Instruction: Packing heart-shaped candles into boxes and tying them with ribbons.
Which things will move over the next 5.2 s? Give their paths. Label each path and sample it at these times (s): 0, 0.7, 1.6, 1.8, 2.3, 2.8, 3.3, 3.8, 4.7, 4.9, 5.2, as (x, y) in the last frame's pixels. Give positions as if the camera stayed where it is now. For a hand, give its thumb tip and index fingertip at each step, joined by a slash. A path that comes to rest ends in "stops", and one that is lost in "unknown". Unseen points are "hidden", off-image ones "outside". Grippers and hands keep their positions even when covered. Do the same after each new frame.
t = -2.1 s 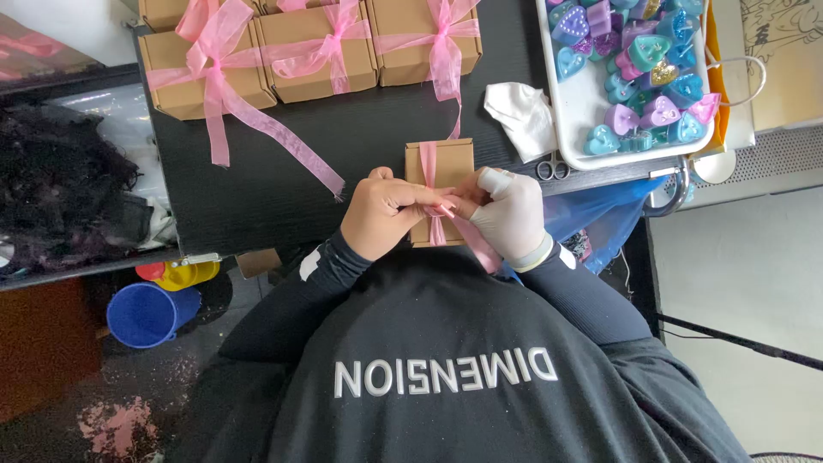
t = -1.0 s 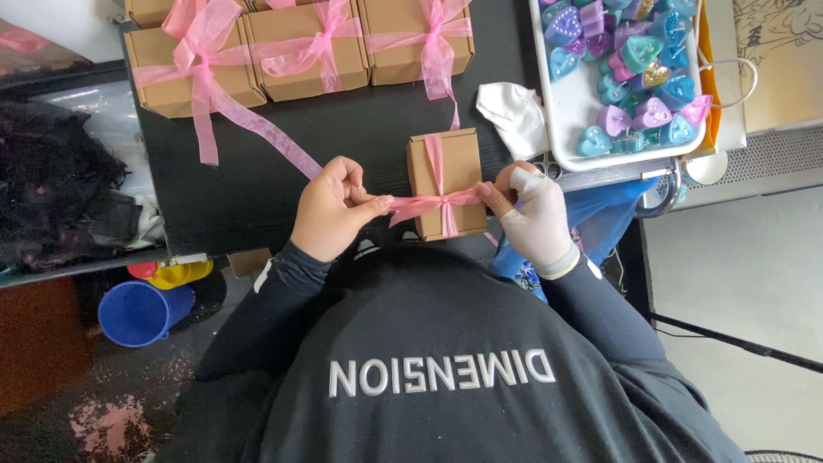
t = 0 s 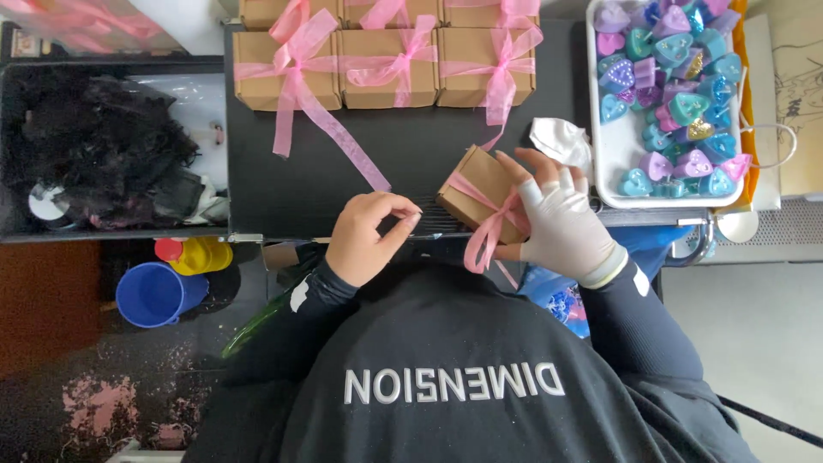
cardboard box with pink ribbon bow: (489, 197) outside outside outside hidden hidden hidden hidden hidden hidden hidden
open cardboard box with lid flaps: hidden hidden hidden hidden (471, 216) (482, 233) (599, 318) (467, 138) (436, 119) stops
blue plastic bag: (604, 264) (604, 264) (604, 264) (604, 264) (604, 264) (604, 264) (604, 264) (604, 264) (597, 266) (588, 257) (605, 261)
left hand: (414, 218)/(412, 212) (328, 187)/(316, 182) (331, 175)/(325, 174) (335, 170)/(331, 171) (361, 174)/(354, 170) (361, 168)/(354, 163) (360, 165)/(353, 163) (358, 163)/(354, 165) (413, 232)/(417, 236) (533, 306)/(537, 302) (575, 272)/(576, 266)
right hand: (494, 257)/(505, 154) (377, 14)/outside (411, 102)/(417, 48) (505, 221)/(505, 218) (461, 250)/(470, 239) (475, 261)/(484, 257) (641, 383)/(673, 360) (423, 206)/(449, 204) (537, 300)/(542, 291) (498, 289)/(515, 266) (480, 284)/(486, 284)

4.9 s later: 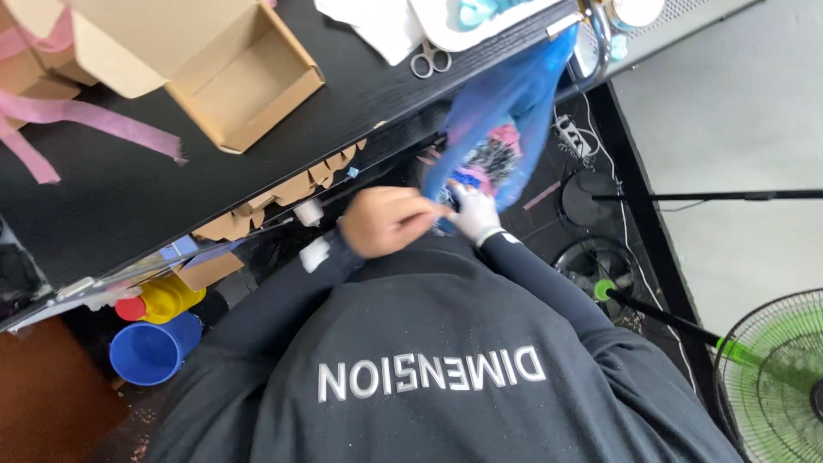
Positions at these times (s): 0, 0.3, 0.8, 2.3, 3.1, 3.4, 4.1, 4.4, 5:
bunch of blue and white shredded paper: hidden hidden (472, 159) (440, 150) (436, 156) (431, 159) (436, 158) (453, 144) (487, 114)
blue plastic bag: (495, 135) (511, 130) (494, 136) (471, 126) (468, 126) (465, 126) (464, 128) (462, 130) (460, 138)
left hand: (433, 218)/(434, 212) (500, 156)/(503, 149) (449, 142)/(436, 140) (427, 175)/(418, 144) (431, 187)/(416, 150) (429, 185)/(415, 150) (425, 182)/(415, 163) (425, 181)/(421, 168) (417, 185)/(416, 173)
right hand: (443, 210)/(450, 179) (426, 214)/(436, 211) (456, 184)/(484, 168) (455, 154)/(443, 137) (449, 136)/(440, 127) (443, 169)/(433, 152) (444, 136)/(438, 136) (463, 115)/(449, 117) (489, 95)/(500, 71)

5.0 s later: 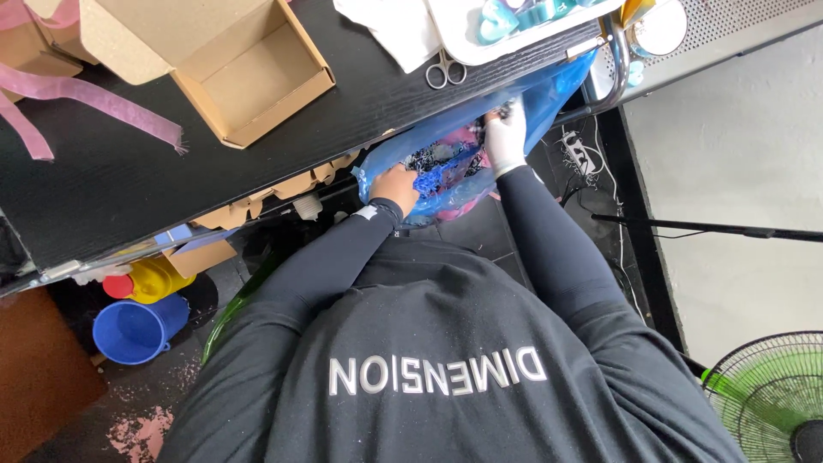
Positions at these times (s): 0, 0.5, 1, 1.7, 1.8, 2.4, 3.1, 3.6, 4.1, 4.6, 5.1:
open cardboard box with lid flaps: (243, 68) (243, 68) (243, 68) (243, 68) (243, 68) (243, 68) (243, 68) (243, 68) (243, 68) (243, 68) (262, 97)
bunch of blue and white shredded paper: (491, 126) (483, 139) (499, 152) (497, 210) (489, 210) (321, 196) (245, 160) (232, 164) (253, 174) (205, 145) (284, 117)
blue plastic bag: (460, 152) (465, 147) (467, 145) (484, 153) (487, 136) stops
left hand: (416, 193)/(415, 181) (415, 189)/(418, 172) (411, 178)/(412, 173) (446, 189)/(453, 163) (450, 180)/(462, 171) (264, 171)/(331, 127) (234, 153)/(226, 96) (177, 152)/(220, 95) (234, 142)/(263, 121) (221, 153)/(228, 109) (302, 147)/(252, 91)
right hand: (494, 107)/(506, 83) (488, 149)/(490, 138) (499, 122)/(492, 124) (505, 171)/(488, 179) (497, 179)/(473, 176) (331, 207)/(320, 179) (291, 251)/(256, 216) (260, 160)/(194, 123) (224, 180)/(171, 146) (250, 187)/(203, 88) (323, 166)/(312, 141)

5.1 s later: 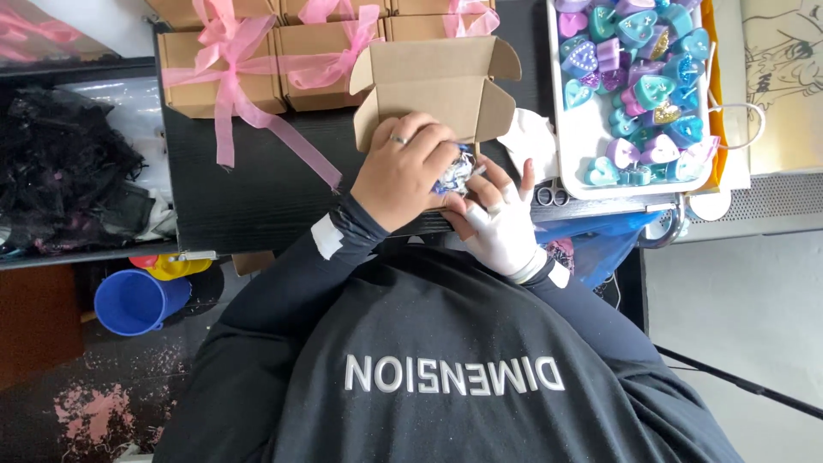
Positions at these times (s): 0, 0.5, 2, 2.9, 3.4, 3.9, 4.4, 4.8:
bunch of blue and white shredded paper: (450, 171) (445, 175) (444, 178) (432, 167) (446, 173) (444, 177) (443, 173) (434, 177)
left hand: (466, 202)/(451, 149) (443, 218)/(420, 188) (433, 232)/(423, 186) (441, 225)/(427, 188) (443, 230)/(433, 201) (442, 228)/(439, 186) (441, 227)/(437, 179) (422, 225)/(411, 197)
right hand: (448, 214)/(455, 194) (462, 232)/(468, 185) (462, 221)/(475, 183) (441, 218)/(449, 160) (450, 224)/(453, 167) (448, 225)/(455, 164) (459, 235)/(463, 188) (474, 222)/(477, 201)

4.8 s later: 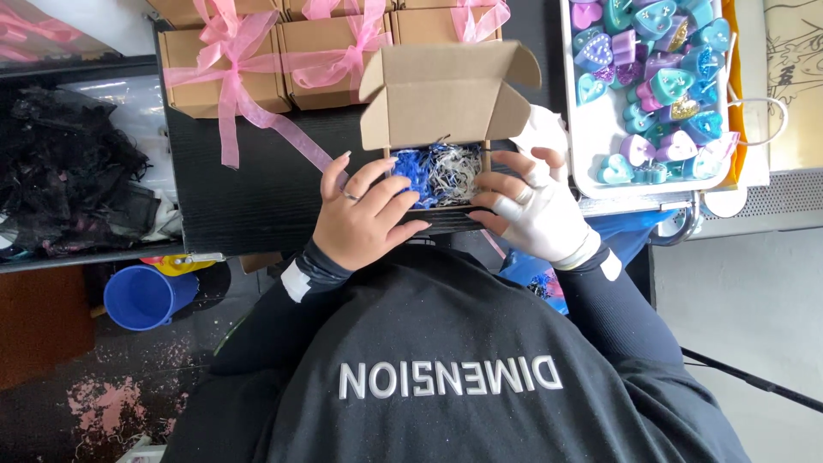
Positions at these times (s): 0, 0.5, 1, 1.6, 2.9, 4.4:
open cardboard box with lid flaps: (438, 148) (436, 146) (434, 145) (429, 148) (431, 137) (414, 117)
bunch of blue and white shredded paper: (436, 175) (434, 171) (432, 171) (413, 176) (429, 160) (413, 140)
left hand: (424, 224)/(412, 195) (439, 232)/(418, 200) (421, 217)/(402, 193) (417, 222)/(401, 192) (427, 199)/(411, 191) (431, 208)/(432, 193)
right hand: (477, 219)/(480, 199) (451, 230)/(470, 191) (460, 215)/(481, 184) (401, 239)/(404, 168) (451, 217)/(461, 197) (506, 235)/(495, 194)

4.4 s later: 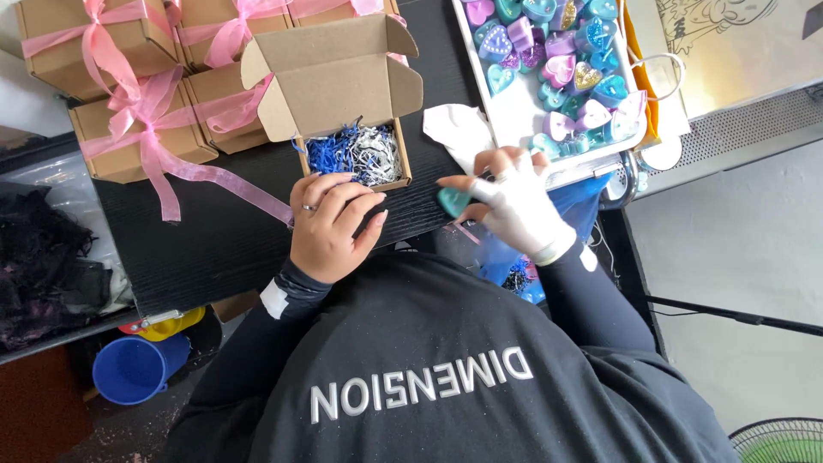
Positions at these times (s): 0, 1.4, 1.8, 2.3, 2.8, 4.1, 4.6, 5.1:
teal green heart candle: (453, 201) (428, 194) stops
blue heart candle: hidden (422, 223) (397, 205) (397, 205) (404, 227) (362, 229) (382, 236) (377, 232)
white wiping cloth: (458, 132) (458, 132) (458, 132) (447, 124) (451, 173) (372, 269) (349, 212) (362, 257)
left hand: (382, 213)/(379, 199) (378, 208)/(376, 196) (371, 208)/(370, 199) (416, 231)/(373, 186) (405, 242)/(393, 196) (384, 245)/(356, 196) (403, 263)/(383, 206) (400, 273)/(380, 203)
right hand: (464, 223)/(442, 186) (417, 243)/(436, 204) (398, 228)/(418, 182) (451, 146)/(465, 119) (467, 179)/(466, 159) (402, 273)/(387, 260) (397, 243)/(362, 213) (400, 237)/(374, 252)

